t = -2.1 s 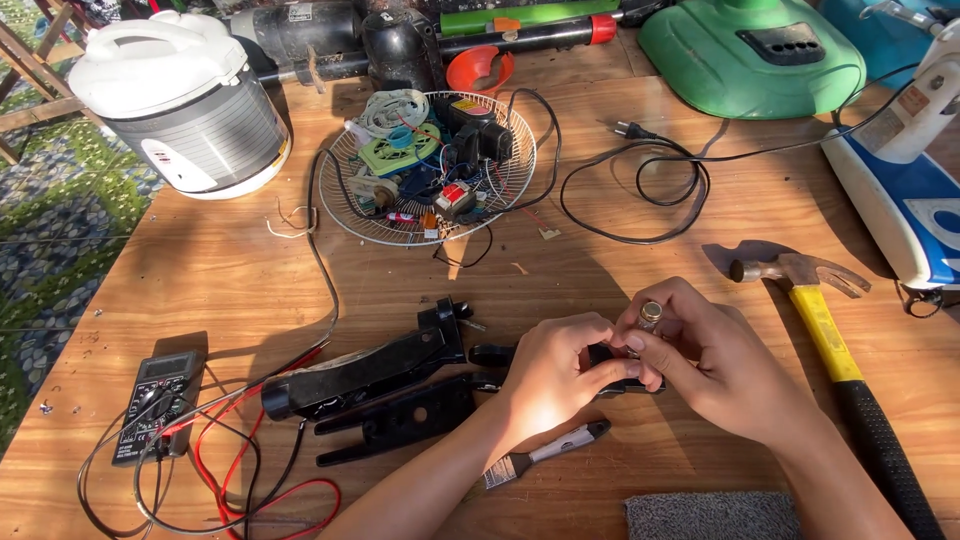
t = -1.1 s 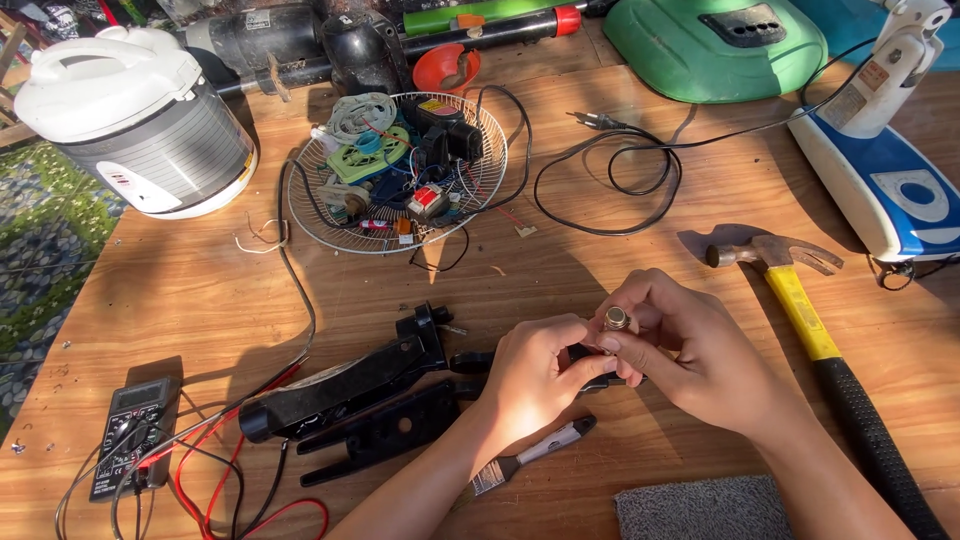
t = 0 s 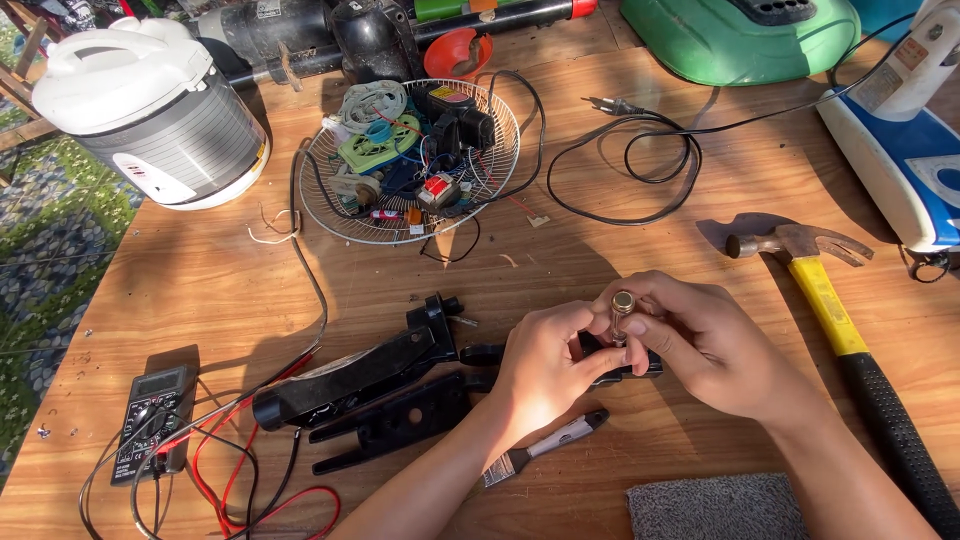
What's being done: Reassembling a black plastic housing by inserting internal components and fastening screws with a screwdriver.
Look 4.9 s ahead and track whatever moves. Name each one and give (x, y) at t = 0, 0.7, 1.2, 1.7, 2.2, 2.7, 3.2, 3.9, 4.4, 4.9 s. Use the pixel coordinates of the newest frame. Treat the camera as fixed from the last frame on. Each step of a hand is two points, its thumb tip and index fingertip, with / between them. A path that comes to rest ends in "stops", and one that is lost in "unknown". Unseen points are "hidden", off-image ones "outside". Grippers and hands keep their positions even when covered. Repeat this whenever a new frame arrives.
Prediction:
clear-handled tester screwdriver: (621, 314) (626, 317) (637, 314) (625, 311) (621, 310) (620, 308) (627, 308) (620, 303) (623, 308) (643, 330)
left hand: (634, 353)/(608, 352) (634, 354)/(623, 344) (634, 356)/(620, 344) (638, 354)/(625, 343) (638, 356)/(620, 346) (639, 355)/(619, 347) (642, 352)/(627, 348) (631, 358)/(614, 359) stops
right hand: (630, 320)/(604, 311) (617, 330)/(621, 325) (620, 324)/(621, 327) (610, 325)/(617, 324) (622, 315)/(590, 314) (622, 317)/(600, 321) (624, 316)/(613, 318) (603, 324)/(603, 321) (600, 329)/(603, 323) (584, 311)/(625, 373)

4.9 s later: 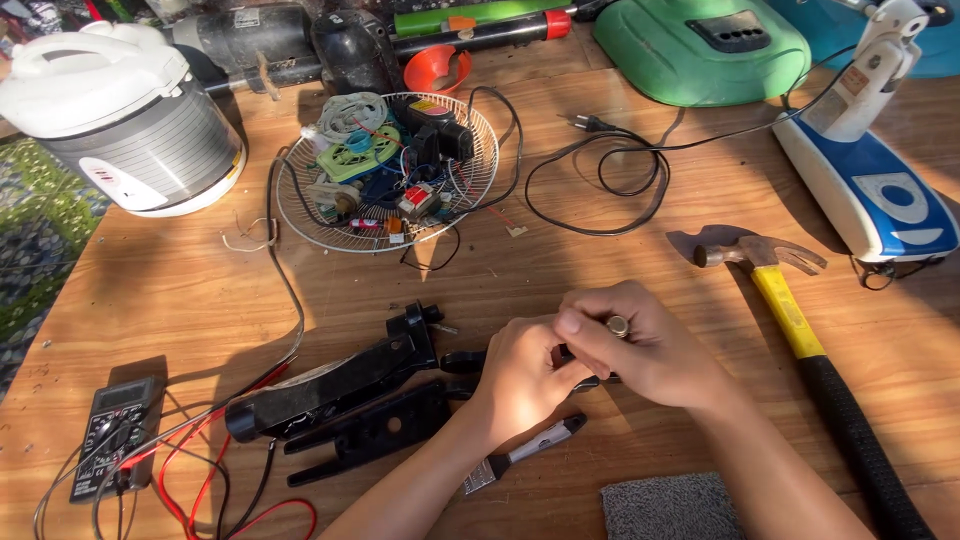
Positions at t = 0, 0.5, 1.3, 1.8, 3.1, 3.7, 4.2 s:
clear-handled tester screwdriver: (615, 328) (625, 321) (639, 309) hidden hidden hidden hidden
left hand: (611, 341)/(589, 363) (608, 382)/(590, 320) (607, 389)/(597, 335) (606, 388)/(593, 339) (607, 394)/(596, 346) stops
right hand: (560, 311)/(599, 371) (608, 261)/(621, 338) (614, 274)/(620, 326) (605, 299)/(634, 359) (620, 305)/(627, 368) (603, 316)/(631, 364) (618, 307)/(639, 360)

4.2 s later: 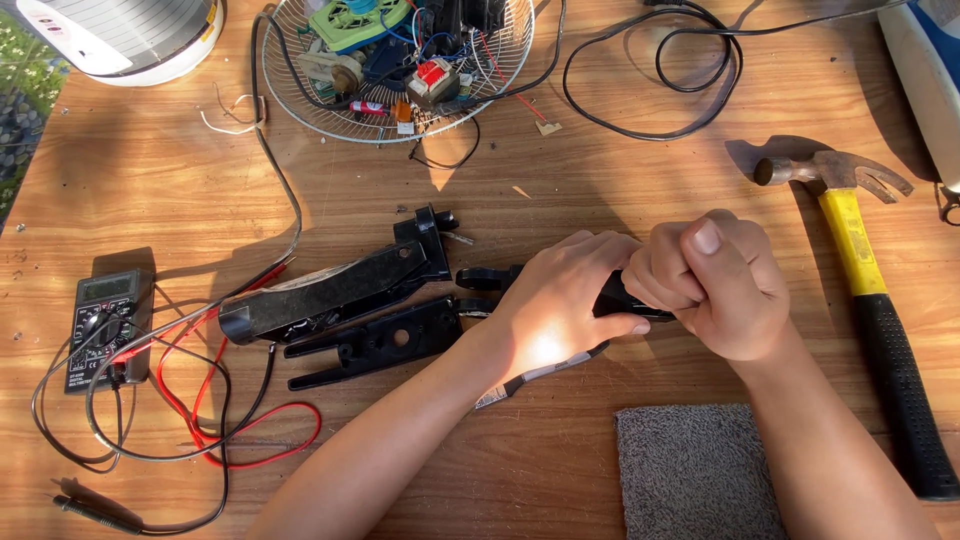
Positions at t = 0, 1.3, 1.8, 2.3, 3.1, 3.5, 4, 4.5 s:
right hand: (694, 225)/(702, 292) (657, 233)/(671, 309) (709, 206)/(713, 283) (644, 246)/(672, 315) (661, 249)/(678, 324) (713, 200)/(691, 287) (696, 227)/(714, 293) (729, 211)/(702, 284)

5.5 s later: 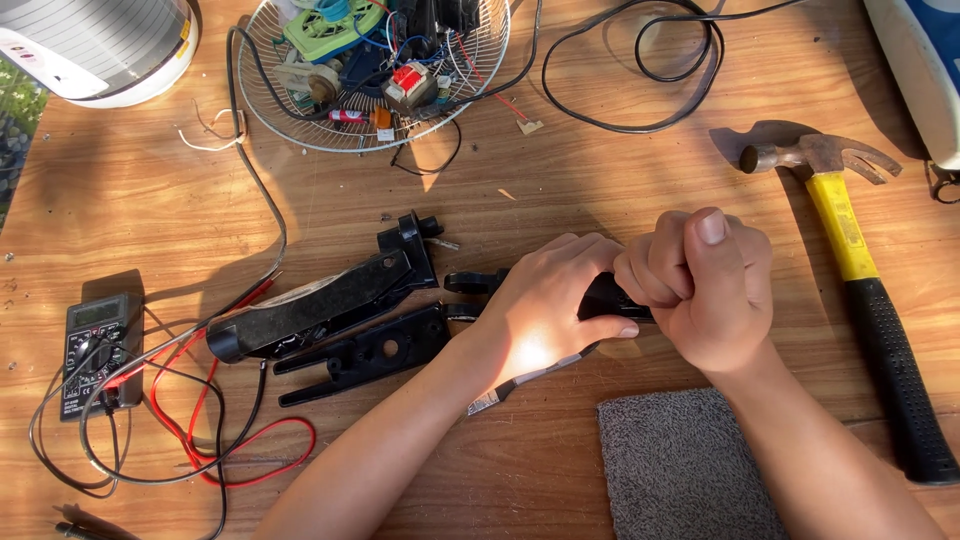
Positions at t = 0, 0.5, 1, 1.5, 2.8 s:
clear-handled tester screwdriver: hidden (639, 282) hidden hidden (700, 234)
left hand: (630, 326)/(622, 273) (632, 325)/(627, 273) (630, 328)/(623, 277) (631, 325)/(635, 271) (654, 315)/(671, 286)
right hand: (705, 212)/(687, 298) (742, 185)/(704, 261) (690, 209)/(692, 282) (725, 196)/(693, 260) (661, 280)/(703, 231)

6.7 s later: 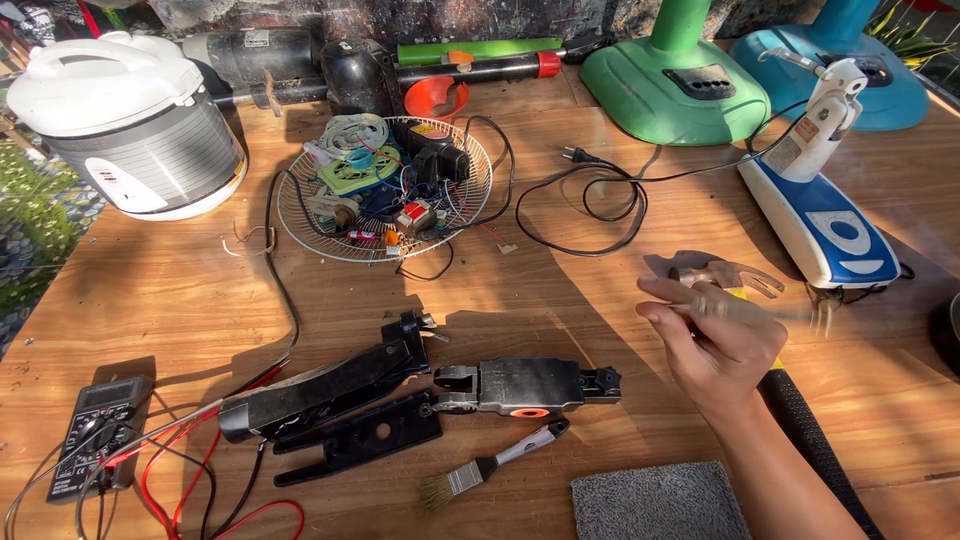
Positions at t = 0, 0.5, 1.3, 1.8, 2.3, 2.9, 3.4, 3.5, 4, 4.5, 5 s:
clear-handled tester screwdriver: (702, 305) (635, 320) (652, 371) (545, 472) (511, 498) (501, 488) (488, 492) (494, 483) (522, 463) (492, 489) (491, 504)
black plastic housing with orange ring: (528, 386) (528, 386) (536, 410) (523, 402) stops
right hand: (645, 294)/(654, 301) (609, 285)/(587, 285) (616, 350)/(636, 336) (541, 501)/(557, 480) (521, 507)/(540, 479) (518, 499)/(522, 488) (522, 488)/(515, 477) (527, 486)/(516, 470) (545, 472)/(534, 452) (530, 504)/(528, 484) (521, 513)/(519, 492)

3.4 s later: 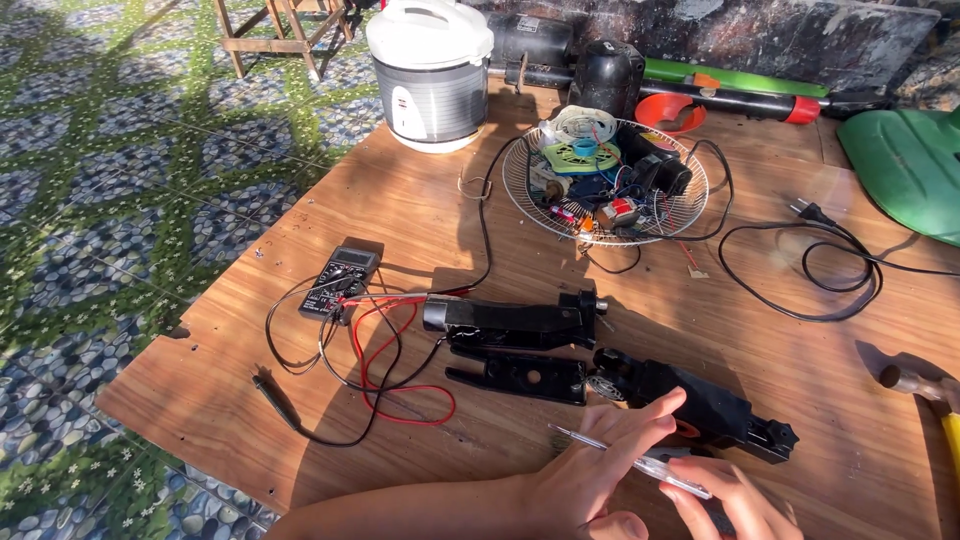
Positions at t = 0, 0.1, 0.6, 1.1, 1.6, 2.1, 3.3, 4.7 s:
clear-handled tester screwdriver: (638, 462) (644, 459) (656, 463) (643, 462) (646, 471) (643, 461) (836, 440) (738, 436)
black plastic housing with orange ring: (691, 407) (691, 407) (691, 407) (691, 407) (691, 407) (691, 407) (691, 407) (676, 384)
left hand: (637, 528)/(666, 418) (636, 529)/(667, 417) outside/(683, 443) (657, 521)/(677, 427) (659, 533)/(684, 438) (663, 525)/(681, 431) (663, 454)/(662, 386) (625, 398)/(612, 347)
right hand: (671, 477)/(673, 462) (675, 478)/(673, 458) (675, 484)/(676, 459) (676, 493)/(682, 474) (672, 492)/(678, 474) (676, 487)/(688, 471) (873, 470)/(897, 465) (753, 446)/(772, 437)

